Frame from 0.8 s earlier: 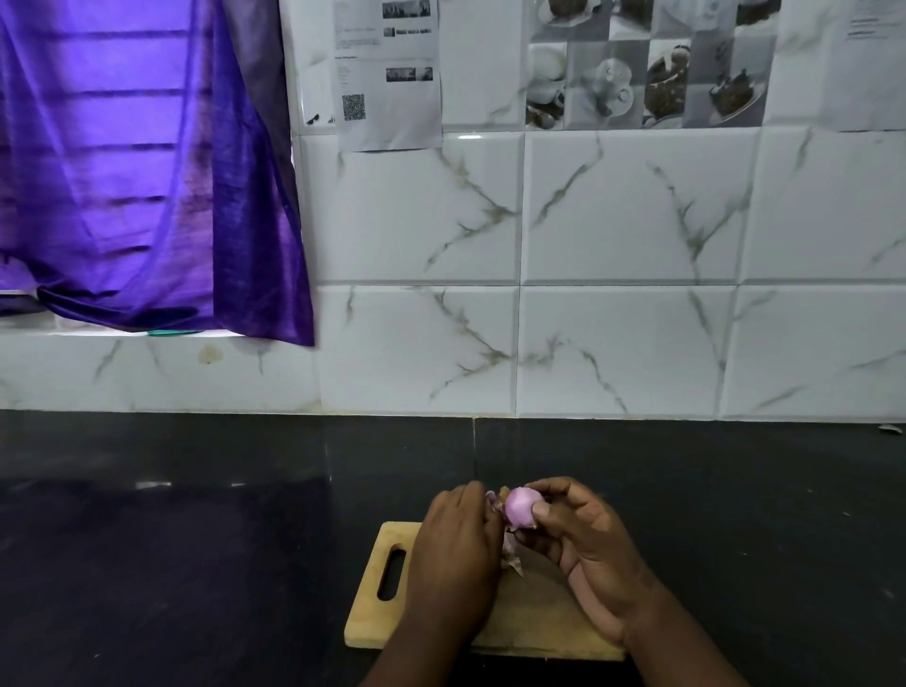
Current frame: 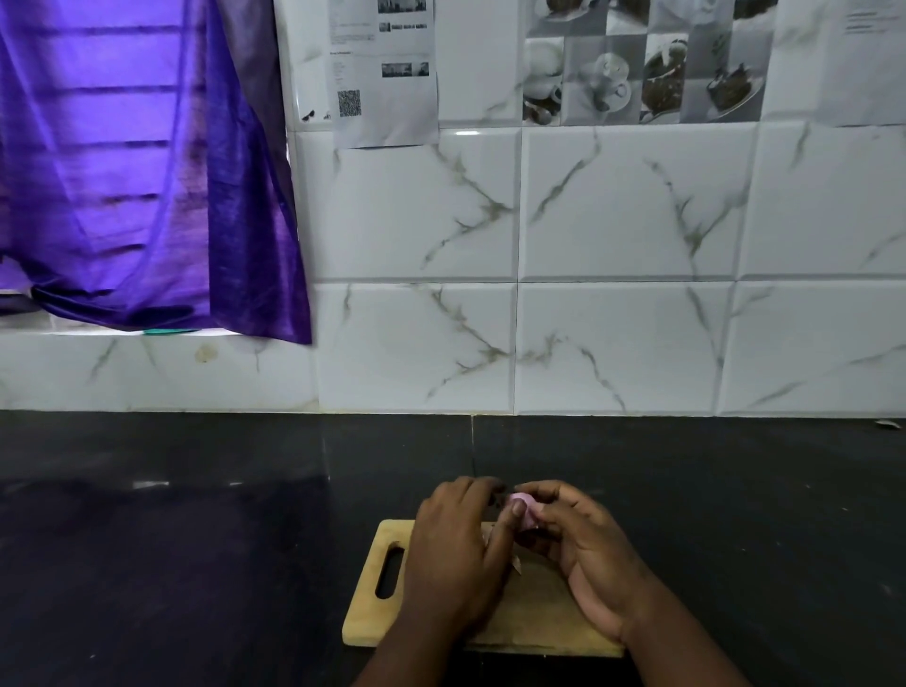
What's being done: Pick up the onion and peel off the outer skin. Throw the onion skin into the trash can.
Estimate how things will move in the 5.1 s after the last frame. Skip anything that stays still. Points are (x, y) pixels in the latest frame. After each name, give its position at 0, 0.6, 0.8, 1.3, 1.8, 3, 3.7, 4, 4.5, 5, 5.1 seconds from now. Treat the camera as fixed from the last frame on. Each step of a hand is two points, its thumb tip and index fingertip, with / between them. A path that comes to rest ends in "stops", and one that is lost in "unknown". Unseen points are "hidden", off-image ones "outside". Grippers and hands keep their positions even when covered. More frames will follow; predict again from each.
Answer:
small red onion: (524, 510) (528, 507) (527, 510) (527, 503) (527, 510) (529, 508) (524, 510) (526, 514) (538, 511) (515, 493) (502, 498)
left hand: (516, 501)/(514, 490) (515, 507)/(518, 512) (512, 506)/(515, 510) (490, 497)/(495, 524) (508, 501)/(520, 467) (488, 512)/(504, 504) (512, 518)/(509, 530) (501, 513)/(499, 534) (491, 506)/(489, 534) (461, 452)/(481, 477) (460, 459)/(506, 484)
right hand: (534, 507)/(514, 496) (525, 512)/(520, 495) (523, 514)/(520, 497) (534, 493)/(517, 483) (540, 498)/(518, 502) (523, 511)/(522, 488) (525, 502)/(514, 493) (527, 508)/(512, 506) (533, 503)/(522, 499) (521, 464)/(500, 490) (507, 468)/(487, 499)

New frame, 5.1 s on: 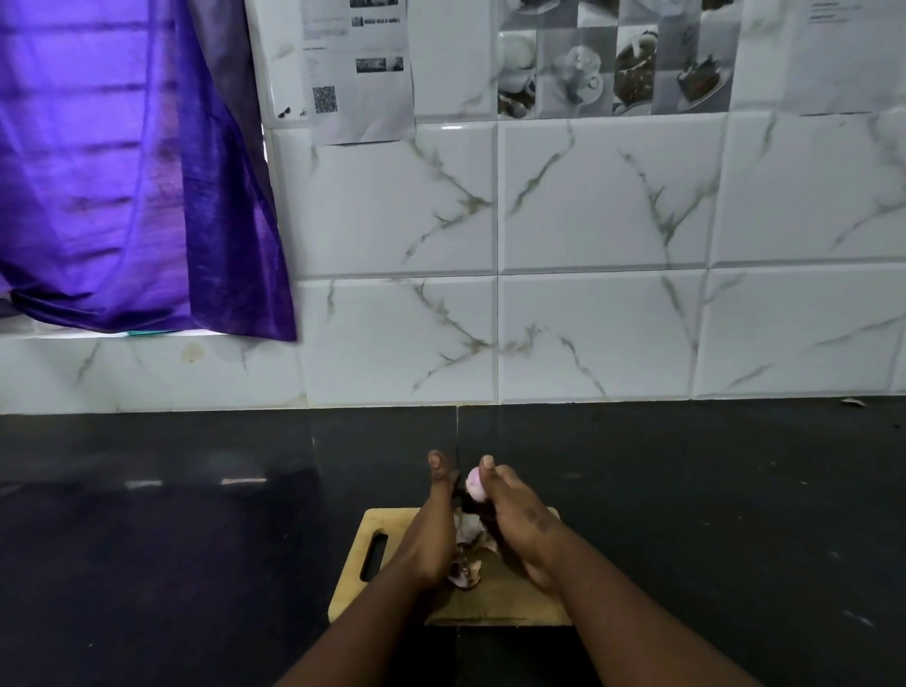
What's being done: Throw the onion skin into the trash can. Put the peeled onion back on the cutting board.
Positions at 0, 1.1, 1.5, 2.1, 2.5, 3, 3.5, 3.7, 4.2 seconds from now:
small red onion: (478, 484) (406, 579) outside outside outside outside (282, 660) (446, 556) (456, 542)
bunch of onion skins: (467, 545) (293, 686) outside outside hidden hidden hidden hidden hidden
left hand: (435, 449)/(483, 471) (243, 622)/(322, 562) outside unknown
right hand: (483, 456)/(465, 486) (436, 554)/(368, 555) outside outside outside unknown

